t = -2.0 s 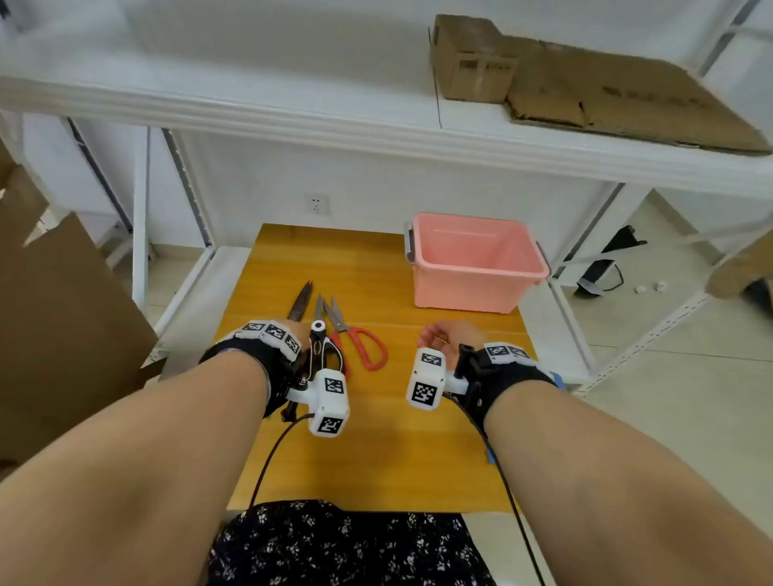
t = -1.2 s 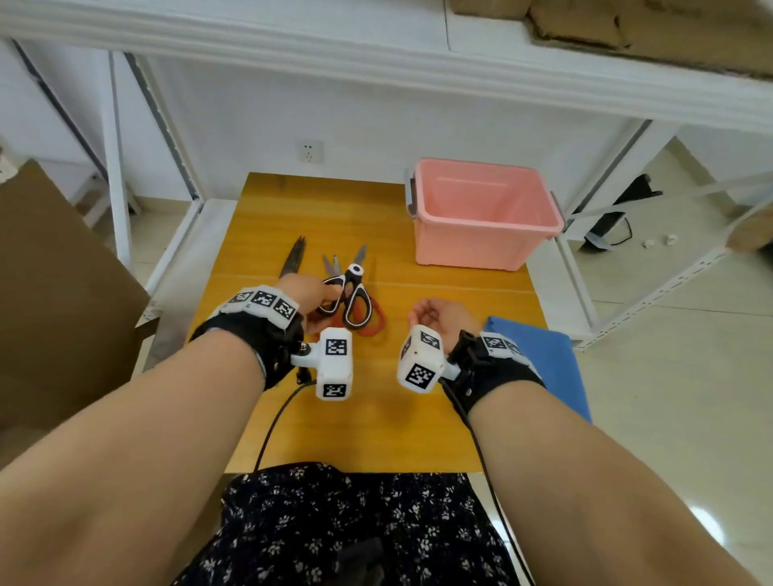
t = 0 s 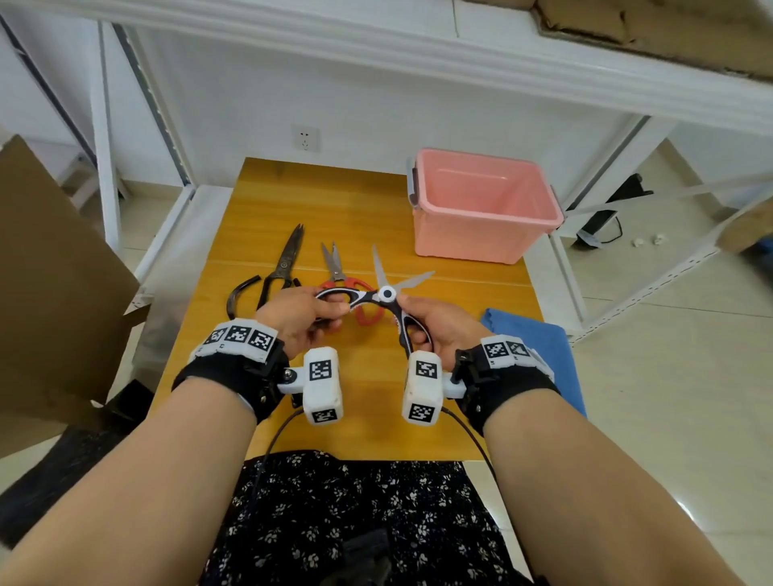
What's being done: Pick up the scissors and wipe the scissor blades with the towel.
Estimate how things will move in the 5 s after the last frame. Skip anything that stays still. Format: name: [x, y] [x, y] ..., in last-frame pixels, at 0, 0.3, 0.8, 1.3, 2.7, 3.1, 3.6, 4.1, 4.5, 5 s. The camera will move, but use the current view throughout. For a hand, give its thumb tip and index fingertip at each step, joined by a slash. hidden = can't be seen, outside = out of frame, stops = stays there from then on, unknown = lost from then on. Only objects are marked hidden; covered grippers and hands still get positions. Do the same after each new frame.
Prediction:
black-and-white handled scissors: [385, 295] [393, 282] [388, 284] [382, 283] [373, 283] [370, 277] [370, 266] [380, 238] [388, 228] [382, 231]
blue towel: [537, 354] [537, 354] [537, 354] [537, 354] [452, 371] [469, 376] [479, 365] [518, 306] [531, 302] [463, 330]
left hand: [347, 313]/[342, 301] [335, 289]/[339, 286] [380, 293]/[384, 292] [385, 296]/[382, 295] [379, 294]/[379, 299] [377, 286]/[375, 289] [375, 276]/[373, 281] [386, 251]/[385, 254] [394, 241]/[393, 242] [392, 241]/[395, 247]
right hand: [395, 299]/[392, 310] [399, 296]/[396, 296] [390, 303]/[390, 296] [412, 294]/[414, 304] [445, 339]/[439, 317] [471, 311]/[463, 314] [481, 278]/[489, 296] [524, 200]/[521, 221] [550, 212]/[538, 231] [454, 232]/[446, 245]

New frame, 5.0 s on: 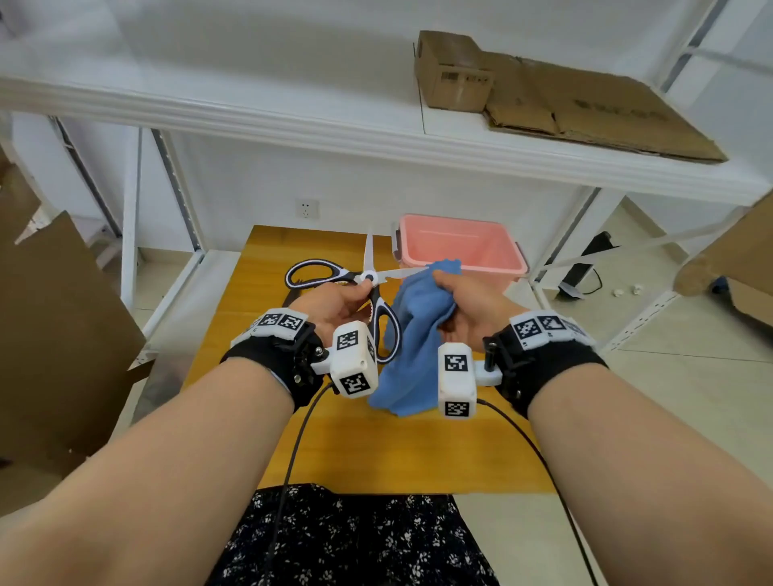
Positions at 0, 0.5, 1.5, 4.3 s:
black-and-white handled scissors: [367, 279] [372, 301] [376, 303] [388, 310]
blue towel: [417, 338] [438, 308] [412, 328] [412, 340]
left hand: [375, 288]/[378, 292] [372, 312]/[378, 308] [373, 308]/[367, 305] [389, 325]/[389, 321]
right hand: [428, 279]/[424, 291] [463, 243]/[467, 263] [415, 282]/[407, 288] [406, 292]/[413, 307]

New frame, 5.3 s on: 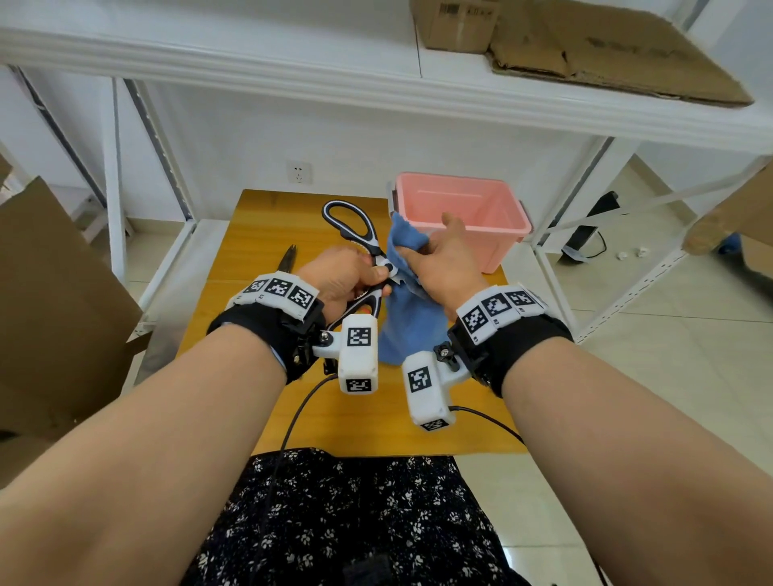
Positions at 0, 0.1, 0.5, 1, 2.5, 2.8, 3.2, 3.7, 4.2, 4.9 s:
black-and-white handled scissors: [385, 267] [390, 272] [394, 266] [389, 266] [379, 248] [378, 248] [382, 251] [387, 257] [385, 263] [383, 269]
blue towel: [412, 300] [412, 302] [419, 297] [414, 298] hidden [407, 282] [408, 280] [413, 278] [406, 283] [406, 281]
left hand: [384, 280]/[384, 275] [385, 283]/[381, 275] [390, 274]/[385, 272] [393, 270]/[398, 276] [381, 253]/[391, 260] [378, 253]/[382, 254] [381, 253]/[388, 254] [388, 261]/[386, 270] [384, 266]/[387, 260] [382, 273]/[376, 274]
right hand: [396, 249]/[422, 227] [406, 219]/[404, 234] [425, 231]/[458, 204] [407, 241]/[420, 262] unknown

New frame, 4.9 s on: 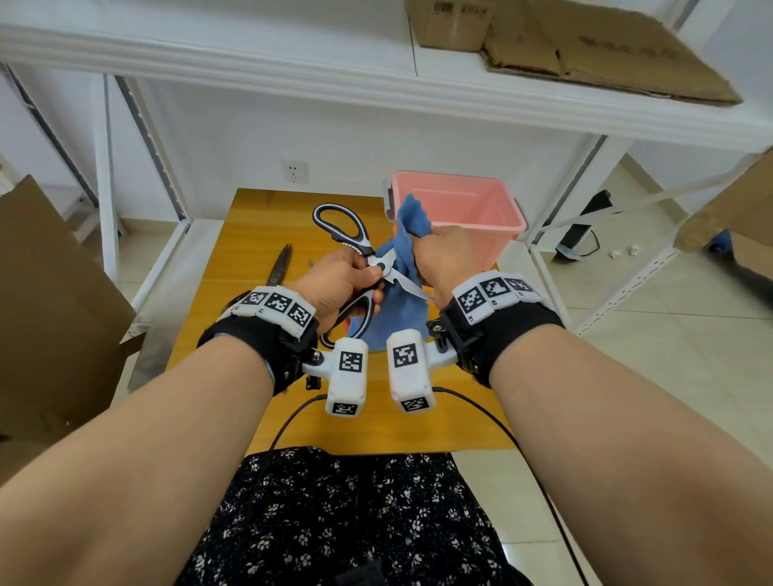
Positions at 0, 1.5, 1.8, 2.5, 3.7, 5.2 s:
black-and-white handled scissors: [379, 266] [366, 271] [368, 275] [366, 276] [347, 274] [361, 274]
blue towel: [402, 278] [393, 287] [394, 284] [395, 289] [390, 287] [385, 297]
left hand: [379, 270]/[373, 271] [372, 281]/[368, 268] [382, 286]/[374, 275] [373, 286]/[371, 277] [355, 286]/[361, 288] [369, 287]/[360, 277]
right hand: [407, 250]/[408, 260] [397, 245]/[394, 238] [401, 239]/[416, 226] [408, 228]/[428, 213] [418, 249]/[416, 236] [387, 247]/[390, 244]

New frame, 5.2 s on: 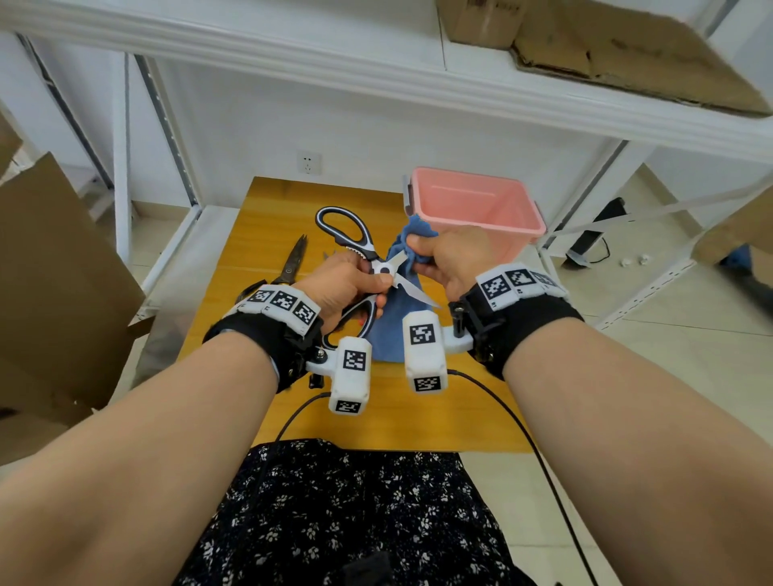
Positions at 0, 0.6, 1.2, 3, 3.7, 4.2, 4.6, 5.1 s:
black-and-white handled scissors: [383, 269] [362, 263] [358, 243] [396, 240] [395, 237] [400, 243] [387, 242] [387, 232]
blue towel: [405, 294] [409, 278] [412, 304] hidden hidden hidden hidden [429, 263]
left hand: [390, 283]/[381, 272] [371, 272]/[373, 276] [367, 246]/[375, 247] [408, 248]/[410, 247] [400, 244]/[403, 241] [407, 255]/[411, 251] [391, 249]/[396, 246] [392, 241]/[396, 237]
right hand: [409, 243]/[413, 240] [434, 229]/[430, 231] [417, 250]/[400, 260] unknown

